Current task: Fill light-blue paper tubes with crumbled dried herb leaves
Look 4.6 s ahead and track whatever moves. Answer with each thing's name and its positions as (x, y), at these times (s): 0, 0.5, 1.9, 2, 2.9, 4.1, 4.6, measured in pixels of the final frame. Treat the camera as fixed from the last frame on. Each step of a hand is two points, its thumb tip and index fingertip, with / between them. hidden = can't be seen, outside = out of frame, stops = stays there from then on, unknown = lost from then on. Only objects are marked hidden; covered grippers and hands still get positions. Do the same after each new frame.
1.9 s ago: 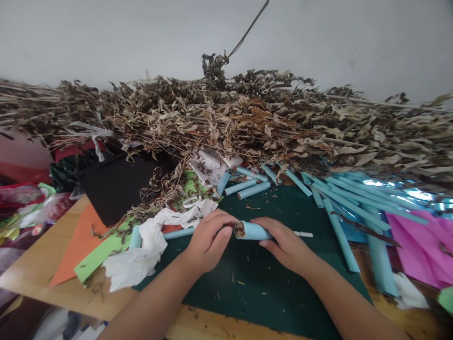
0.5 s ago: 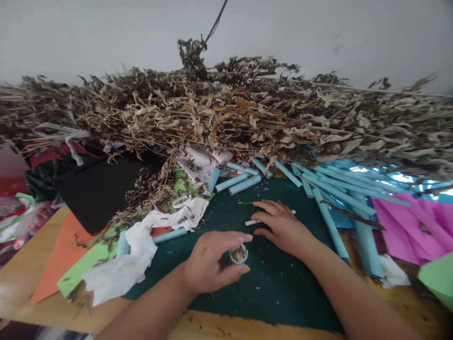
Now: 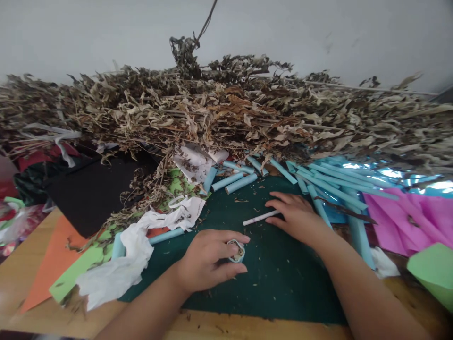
herb-filled light-blue paper tube: (236, 251) (219, 237) (230, 245) (230, 245) (235, 260) (242, 263) (243, 262)
white pen: (268, 215) (264, 204) (324, 231) (257, 229) (356, 229) (358, 238) (306, 242)
left hand: (246, 271)/(245, 256) (242, 247)/(233, 228) (245, 252)/(235, 250) (244, 251)/(237, 249) (251, 278)/(243, 270) (248, 284)/(244, 274) (249, 284)/(245, 274)
right hand: (270, 217)/(266, 207) (286, 202)/(287, 204) (305, 207)/(305, 201) (294, 209)/(293, 201) (321, 208)/(317, 198) (307, 198)/(305, 187) (296, 200)/(295, 192)

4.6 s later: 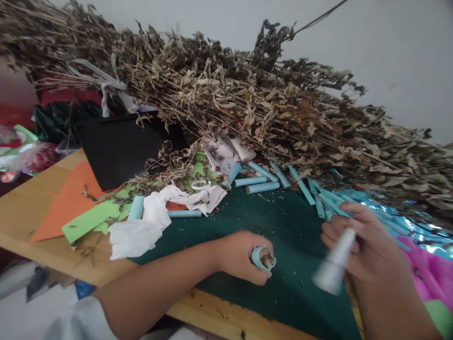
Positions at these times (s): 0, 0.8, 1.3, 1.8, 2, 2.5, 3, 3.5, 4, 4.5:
white pen: (337, 259) (335, 250) (322, 256) (293, 244) (281, 253) (278, 256) (274, 251) (269, 249) (280, 260) (299, 255)
right hand: (345, 218)/(343, 210) (345, 216)/(342, 207) (343, 221)/(343, 209) (324, 225)/(323, 215) (317, 230)/(312, 221) (316, 235)/(311, 226) (315, 233)/(308, 224) (309, 234)/(302, 226) (324, 239)/(315, 226) (342, 237)/(334, 223)

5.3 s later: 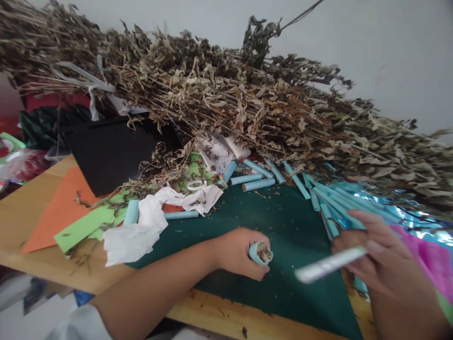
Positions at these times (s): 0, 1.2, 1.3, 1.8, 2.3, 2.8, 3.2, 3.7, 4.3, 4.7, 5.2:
white pen: (331, 263) hidden hidden (296, 242) (298, 243) (294, 246) (386, 242) (370, 257) (335, 267) (306, 238) (295, 239)

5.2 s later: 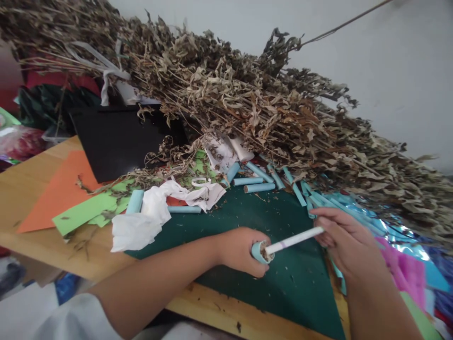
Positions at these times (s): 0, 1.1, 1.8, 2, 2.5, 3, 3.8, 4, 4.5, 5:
herb-filled light-blue paper tube: (261, 252) (260, 251) (260, 251) (259, 252) (261, 253) (261, 251) (259, 255) (258, 251) (249, 252) (249, 252)
white pen: (294, 240) (298, 246) (404, 258) (290, 239) (281, 237) (348, 242) (273, 249) (259, 253) (264, 250) (267, 256)
left hand: (262, 271)/(261, 263) (262, 271)/(261, 261) (263, 272)/(260, 262) (263, 271)/(261, 262) (264, 271)/(261, 262) (263, 271)/(261, 262) (272, 279)/(260, 262) (277, 287)/(259, 261) (265, 255)/(268, 244) (248, 245)/(223, 259)
right hand: (336, 219)/(333, 213) (337, 221)/(338, 211) (329, 209)/(333, 191) (312, 211)/(314, 195) (309, 216)/(314, 199) (350, 220)/(369, 210) (305, 248)/(303, 249) (295, 254)/(293, 255) (293, 253)/(289, 255) (296, 260)/(291, 262)

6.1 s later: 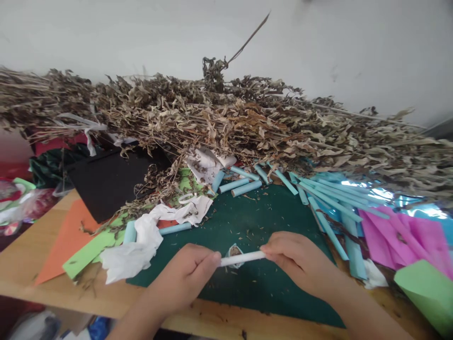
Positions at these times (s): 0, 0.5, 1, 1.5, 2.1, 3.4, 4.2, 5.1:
herb-filled light-blue paper tube: (234, 258) (234, 258) (234, 258) (234, 258) (234, 258) (233, 265) (237, 255) (223, 233)
white pen: (239, 259) (239, 251) (233, 250) (230, 249) (232, 261) (225, 285) (273, 196) (245, 234)
left hand: (219, 254)/(202, 280) (220, 257)/(219, 254) (215, 248)/(211, 260) (216, 239)/(206, 264) (214, 265)/(216, 269) (223, 293)/(222, 282) (260, 275)/(246, 251) (231, 235)/(222, 236)
right hand: (267, 253)/(261, 257) (262, 239)/(264, 251) (252, 249)/(252, 254) (248, 242)/(252, 252) (254, 263)/(247, 262) (249, 275)/(244, 268) (282, 209)/(277, 200) (275, 243)/(267, 243)

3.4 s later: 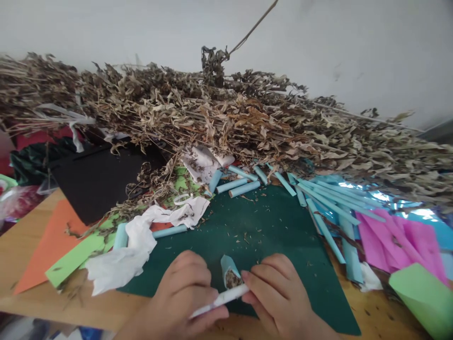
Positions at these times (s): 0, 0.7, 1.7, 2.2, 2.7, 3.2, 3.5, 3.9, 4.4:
herb-filled light-blue paper tube: (231, 273) (237, 261) (219, 235) (225, 260) (206, 272) (213, 270) (213, 269) (215, 271) (213, 275)
white pen: (223, 298) (273, 199) (243, 239) (267, 228) (294, 217) (325, 204) (311, 204) (252, 230) (243, 264)
left hand: (220, 306)/(219, 295) (259, 285)/(244, 257) (228, 240)/(220, 241) (233, 286)/(225, 274) (224, 275)/(218, 275) (229, 279)/(224, 274) (230, 279)/(225, 274) (231, 282)/(225, 275) (231, 292)/(225, 283)
right hand: (249, 287)/(243, 278) (282, 213)/(277, 203) (274, 249)/(266, 249) unknown

